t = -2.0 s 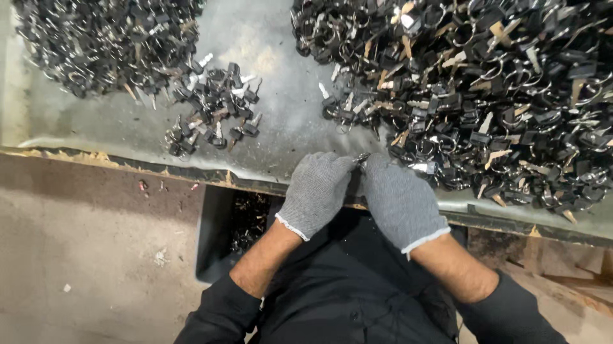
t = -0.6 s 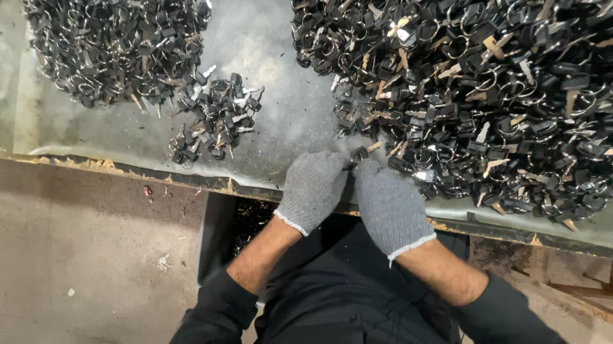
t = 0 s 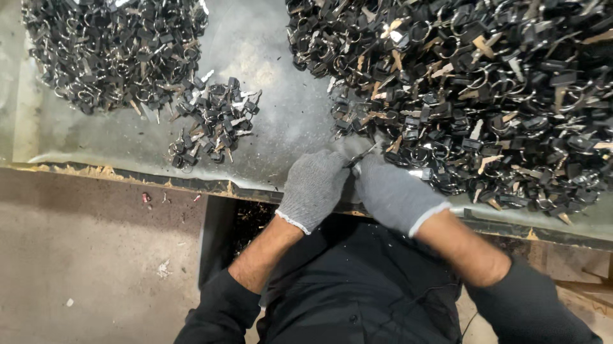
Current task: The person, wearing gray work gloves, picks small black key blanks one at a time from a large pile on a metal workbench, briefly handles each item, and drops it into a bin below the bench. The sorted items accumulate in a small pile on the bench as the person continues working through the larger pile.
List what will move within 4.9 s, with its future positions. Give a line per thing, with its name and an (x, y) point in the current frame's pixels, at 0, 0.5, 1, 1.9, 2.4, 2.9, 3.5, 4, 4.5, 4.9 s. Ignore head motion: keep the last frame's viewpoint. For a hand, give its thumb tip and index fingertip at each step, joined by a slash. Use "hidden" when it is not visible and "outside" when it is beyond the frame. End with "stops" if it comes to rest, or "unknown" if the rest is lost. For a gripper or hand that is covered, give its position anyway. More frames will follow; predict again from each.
small metal trimming tool: (355, 171) (356, 167) (358, 169) (362, 172) (360, 176) (349, 188) (353, 171) (361, 164) (364, 162) (366, 159)
left hand: (344, 171)/(355, 147) (342, 176)/(343, 167) (336, 178)/(348, 157) (343, 182)/(336, 186) (348, 177)/(336, 181) (358, 163)/(357, 144) (338, 176)/(341, 164) (338, 177)/(344, 163) (334, 174)/(348, 145) (340, 182)/(341, 154)
right hand: (361, 181)/(371, 170) (358, 175)/(366, 156) (364, 182)/(368, 166) (357, 190)/(365, 174) (360, 181)/(372, 157) (356, 200)/(364, 186) (365, 181)/(373, 171) (363, 181)/(374, 163) (364, 185)/(370, 157) (358, 177)/(365, 166)

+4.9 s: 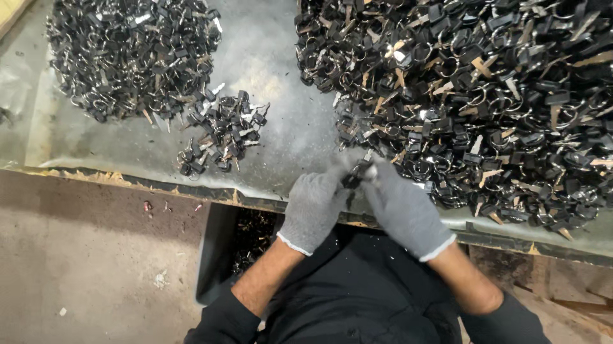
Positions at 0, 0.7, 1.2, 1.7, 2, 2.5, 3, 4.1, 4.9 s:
black-headed keys on a ring: (356, 175) (357, 181) (255, 114) stops
black-headed keys on a ring: hidden hidden hidden (347, 179) (350, 178) (350, 173) (356, 177) (358, 168) (353, 170)
small metal trimming tool: (371, 173) (363, 186) (364, 184) (368, 185) (365, 192) (353, 182) hidden (358, 181) (361, 183)
left hand: (345, 194)/(346, 167) (349, 194)/(341, 196) (332, 133)/(329, 127) (343, 192)/(340, 157) (346, 188)/(335, 175) (343, 188)/(340, 183) (346, 172)/(360, 162) (346, 183)/(345, 178) (343, 186)/(344, 179)
right hand: (362, 190)/(370, 179) (372, 195)/(381, 186) (364, 203)/(372, 163) (363, 202)/(375, 172) (361, 202)/(366, 192) (358, 193)/(367, 183) (354, 221)/(360, 209) (369, 193)/(375, 174) (366, 189)/(373, 167)

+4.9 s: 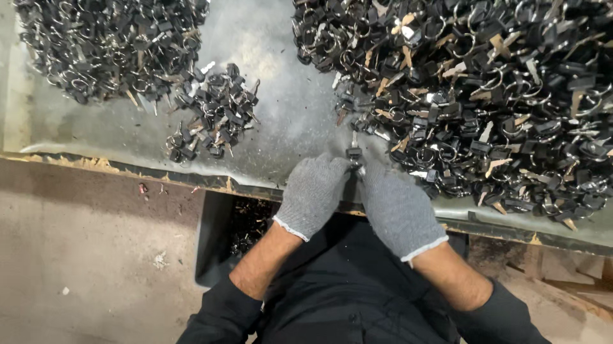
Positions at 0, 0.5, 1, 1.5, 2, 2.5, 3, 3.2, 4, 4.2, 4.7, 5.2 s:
black-headed keys on a ring: (353, 158) (355, 155) (354, 160) (360, 156) (360, 160) (355, 163) (355, 168) (358, 162) (362, 161) (317, 136) (257, 88) (257, 88)
black-headed keys on a ring: hidden hidden hidden hidden hidden hidden hidden (345, 105) (345, 105) (345, 105) (346, 98) (359, 168)
small metal trimming tool: (361, 172) (362, 173) (363, 174) (366, 176) (353, 174) (364, 186) (364, 186) (344, 195) (367, 169) (370, 170) (366, 170) (369, 175)
left hand: (343, 175)/(344, 167) (342, 178)/(342, 154) (340, 179)/(344, 156) (352, 170)/(346, 151) (341, 181)/(350, 161) (343, 180)/(338, 175) (342, 173)/(342, 168) (349, 164)/(351, 146) (349, 174)/(341, 175) (328, 148)/(319, 158) (348, 118)/(352, 96) (366, 172)/(365, 160)
right hand: (367, 179)/(375, 155) (365, 185)/(373, 161) (361, 183)/(371, 138) (363, 193)/(372, 189) (359, 187)/(369, 182) (368, 197)/(377, 186) (362, 195)/(370, 168) (350, 208)/(361, 194) (367, 177)/(382, 155) (370, 186)/(379, 153) (367, 183)/(379, 155) (369, 197)/(373, 184)

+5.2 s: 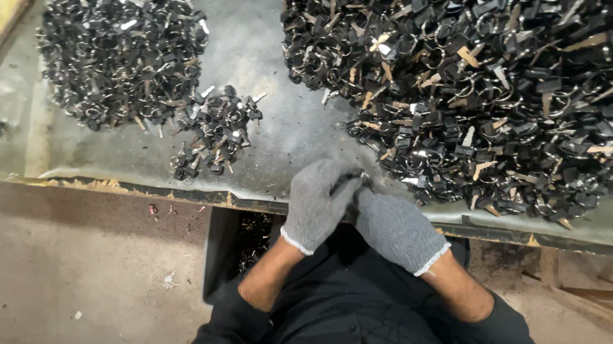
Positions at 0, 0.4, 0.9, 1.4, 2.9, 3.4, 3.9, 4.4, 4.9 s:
black-headed keys on a ring: (349, 178) (336, 158) (344, 148) (356, 167) (344, 167) (344, 171) (349, 164) (347, 162) (352, 167)
small metal trimming tool: (362, 185) (365, 189) (365, 189) (367, 188) (361, 188) (354, 192) (364, 185) (351, 173) (352, 174)
left hand: (355, 181)/(353, 170) (337, 178)/(332, 165) (350, 161)/(344, 153) (345, 180)/(347, 159) (336, 187)/(330, 185) (325, 174)/(334, 149) (341, 182)/(332, 164) (339, 178)/(336, 175) (340, 175)/(349, 159)
right hand: (363, 206)/(366, 193) (365, 206)/(375, 187) (365, 203)/(373, 184) (363, 204)/(371, 156) (361, 199)/(370, 184) (354, 203)/(361, 166) (364, 198)/(375, 173) (364, 187)/(366, 174) (362, 186)/(370, 177)

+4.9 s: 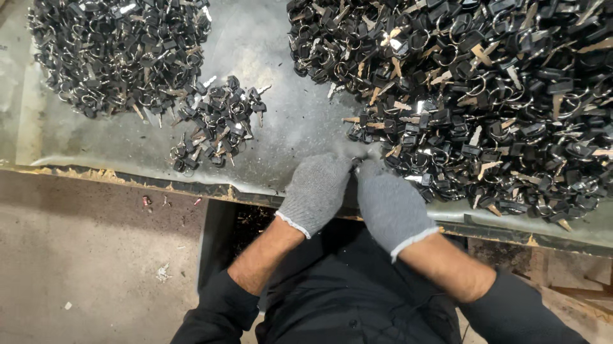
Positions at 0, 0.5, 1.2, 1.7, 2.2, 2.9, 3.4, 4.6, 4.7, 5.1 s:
black-headed keys on a ring: (356, 164) (358, 162) (358, 155) (359, 164) (356, 167) (253, 132) stops
black-headed keys on a ring: hidden (359, 133) (359, 133) (359, 133) (359, 133) (355, 141) (353, 167) (356, 160) stops
small metal trimming tool: (356, 172) (358, 173) (361, 179) (363, 183) (359, 172) (372, 179) (360, 177) (358, 173) stops
left hand: (344, 172)/(353, 156) (340, 177)/(345, 168) (339, 182)/(350, 161) (341, 179)/(334, 179) (343, 181)/(337, 182) (347, 174)/(348, 153) (341, 177)/(340, 164) stops
right hand: (365, 183)/(373, 174) (361, 184)/(371, 166) (356, 184)/(368, 169) (367, 198)/(374, 181) (366, 181)/(375, 175) (368, 193)/(382, 174) (358, 192)/(374, 164) (360, 185)/(371, 156) (361, 180)/(371, 173) (363, 183)/(368, 176)

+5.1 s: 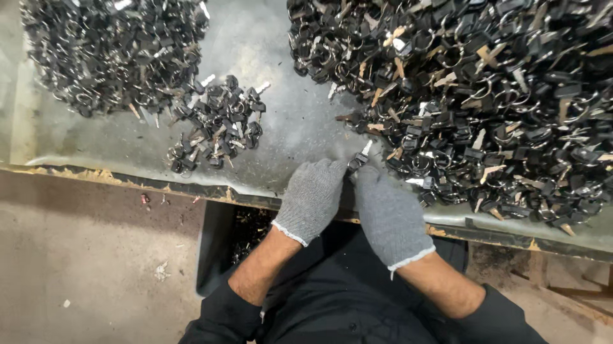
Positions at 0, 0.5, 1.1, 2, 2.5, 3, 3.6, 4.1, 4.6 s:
black-headed keys on a ring: (357, 162) (355, 161) (356, 159) (355, 165) (355, 158) (351, 177) (355, 176) (353, 180) (354, 184)
small metal trimming tool: (353, 177) (358, 178) (356, 176) (355, 176) (349, 177) (356, 186) (368, 179) (365, 182) (363, 181)
left hand: (338, 182)/(341, 170) (338, 188)/(342, 175) (337, 183)/(341, 177) (339, 182)/(341, 169) (332, 180)/(341, 163) (341, 187)/(333, 186) (342, 190)/(335, 190) (337, 195)/(333, 192) (335, 194)/(336, 189)
right hand: (364, 187)/(369, 180) (364, 186)/(372, 174) (365, 187)/(371, 184) (363, 187)/(373, 163) (351, 192)/(358, 173) (368, 196)/(372, 189) (362, 195)/(371, 184) (366, 201)/(376, 187) (363, 208)/(364, 205)

